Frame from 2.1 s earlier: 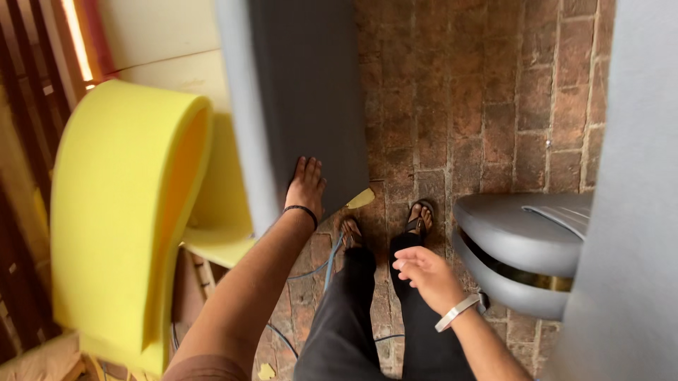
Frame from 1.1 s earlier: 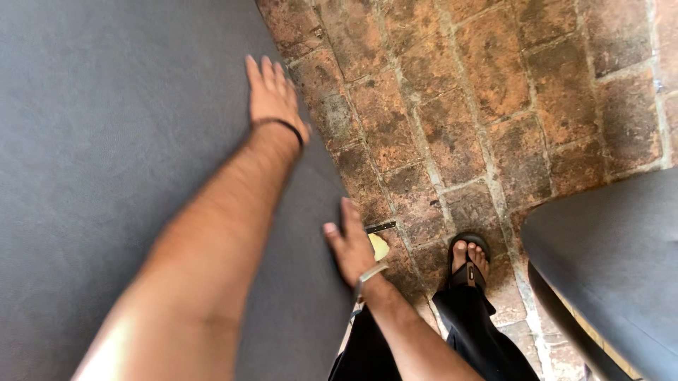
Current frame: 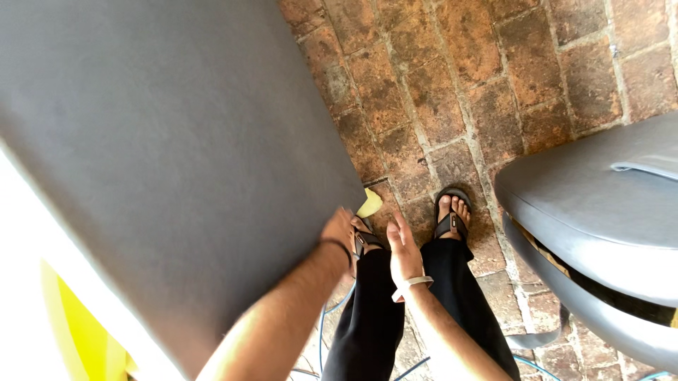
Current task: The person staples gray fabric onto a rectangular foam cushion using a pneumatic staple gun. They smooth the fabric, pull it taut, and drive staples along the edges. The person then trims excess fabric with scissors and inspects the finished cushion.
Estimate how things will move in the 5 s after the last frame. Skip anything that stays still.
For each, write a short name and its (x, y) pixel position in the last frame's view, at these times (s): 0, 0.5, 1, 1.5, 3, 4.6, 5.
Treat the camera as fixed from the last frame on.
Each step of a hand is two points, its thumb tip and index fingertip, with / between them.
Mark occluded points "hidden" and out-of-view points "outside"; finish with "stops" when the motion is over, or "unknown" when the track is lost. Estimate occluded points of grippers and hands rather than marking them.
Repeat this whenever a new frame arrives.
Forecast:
left hand: (345, 274)/(351, 228) (315, 150)/(299, 115) (366, 191)/(363, 172) (386, 231)/(382, 223) unknown
right hand: (393, 226)/(400, 213) (402, 232)/(402, 219) (402, 229)/(400, 217) (414, 218)/(411, 209) unknown

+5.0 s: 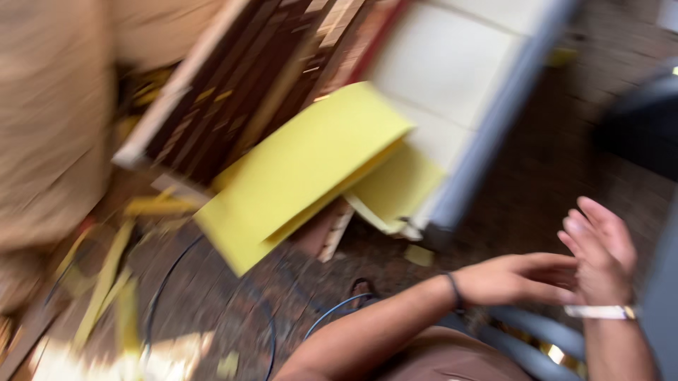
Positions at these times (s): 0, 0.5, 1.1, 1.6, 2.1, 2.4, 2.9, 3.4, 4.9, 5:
left hand: (559, 298)/(570, 278) outside outside outside outside outside outside outside outside outside
right hand: (582, 225)/(591, 205) outside outside outside outside outside outside outside outside outside

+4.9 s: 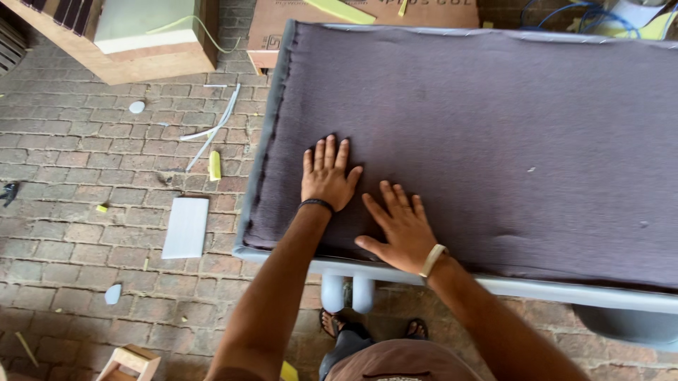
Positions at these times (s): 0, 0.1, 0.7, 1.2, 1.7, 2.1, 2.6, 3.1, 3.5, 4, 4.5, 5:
left hand: (360, 165)/(345, 138) (360, 175)/(345, 148) (386, 225)/(358, 192) (339, 229)/(317, 188) (306, 200)/(292, 160) (303, 209)/(288, 169) (267, 169)/(269, 142) (207, 169)/(218, 167) (183, 148)/(196, 146) (179, 107)/(188, 109) (198, 45)/(207, 50) (197, 4)/(207, 10)
right hand: (359, 240)/(368, 196) (367, 247)/(372, 202) (409, 284)/(407, 230) (413, 231)/(438, 200) (422, 222)/(455, 198) (331, 230)/(366, 190) (259, 193)/(284, 152) (238, 127)/(270, 89) (252, 110)/(276, 66) (279, 45)/(304, 24) (285, 53)/(304, 55) (232, 36)/(252, 45)

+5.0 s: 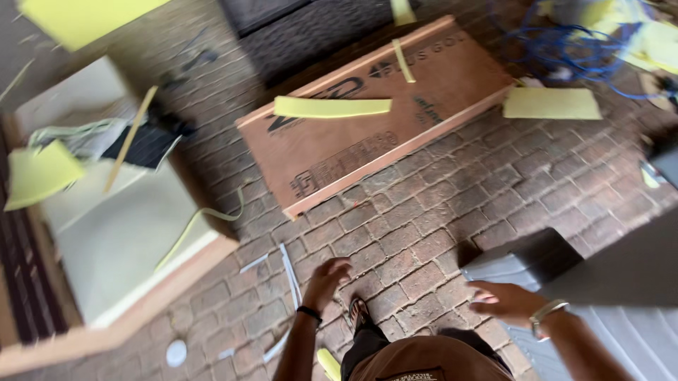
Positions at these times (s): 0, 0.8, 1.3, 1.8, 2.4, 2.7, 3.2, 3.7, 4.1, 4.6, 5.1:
left hand: (346, 268)/(349, 260) (476, 194)/(492, 192) (564, 234)/(581, 229) (273, 305)/(313, 295) (154, 277)/(170, 274) (130, 198)/(143, 196) (75, 70)/(85, 68) (55, 5)/(63, 5) outside outside outside
right hand: (475, 307)/(473, 285) (479, 373)/(484, 369) outside/(504, 377) (455, 330)/(458, 323) (345, 264)/(355, 259) (303, 218)/(317, 219) (170, 57)/(167, 67) outside outside outside outside

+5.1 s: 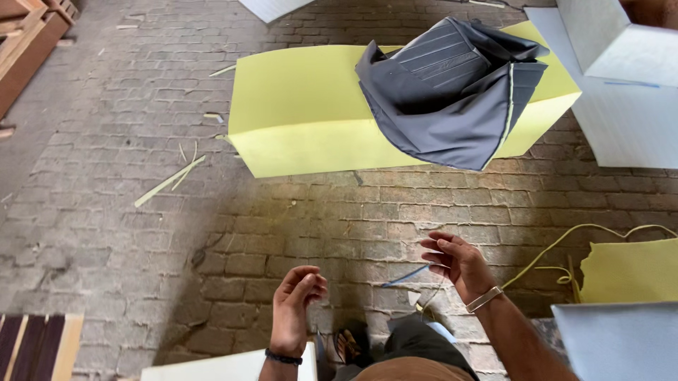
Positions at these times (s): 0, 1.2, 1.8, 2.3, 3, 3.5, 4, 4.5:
gray quilted fabric cover: (450, 93) (450, 93) (450, 93) (436, 95) (425, 86) (416, 95) (387, 68) (409, 84)
left hand: (310, 277)/(317, 274) (371, 41)/(375, 45) (433, 12)/(436, 16) (458, 27)/(459, 34) (454, 36)/(445, 38) (420, 29)/(419, 25) outside (405, 44)/(409, 25)
right hand: (443, 242)/(433, 234) (445, 67)/(441, 72) (483, 57)/(482, 67) (496, 87)/(529, 90) (450, 48)/(451, 51) (473, 71)/(484, 72) (432, 49)/(434, 66) (397, 53)/(397, 54)

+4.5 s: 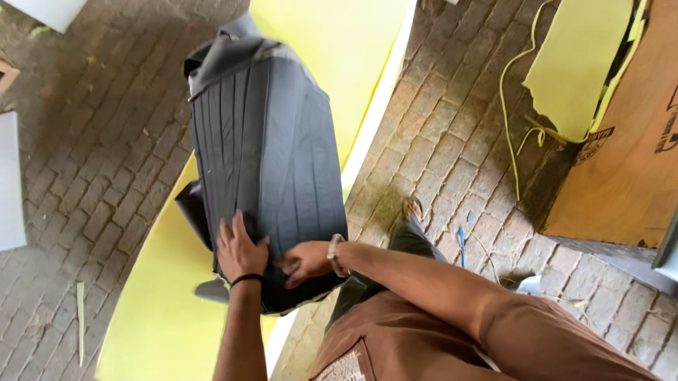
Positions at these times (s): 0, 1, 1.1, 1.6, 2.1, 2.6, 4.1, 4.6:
gray quilted fabric cover: (265, 164) (243, 154) (243, 154) (243, 154) (243, 154) (243, 154) (264, 152) (270, 164)
left hand: (268, 240)/(236, 215) (368, 124)/(357, 115) (380, 99)/(371, 95) (414, 28)/(388, 5) (400, 42)/(383, 17) (391, 108)/(367, 98) (271, 189)/(262, 216) (314, 182)/(313, 202)
right hand: (291, 284)/(278, 259) (476, 90)/(469, 92) (479, 71)/(472, 74) (464, 46)/(461, 54) (466, 24)/(463, 32) (446, 47)/(444, 54) (306, 129)/(290, 119) (320, 124)/(303, 116)

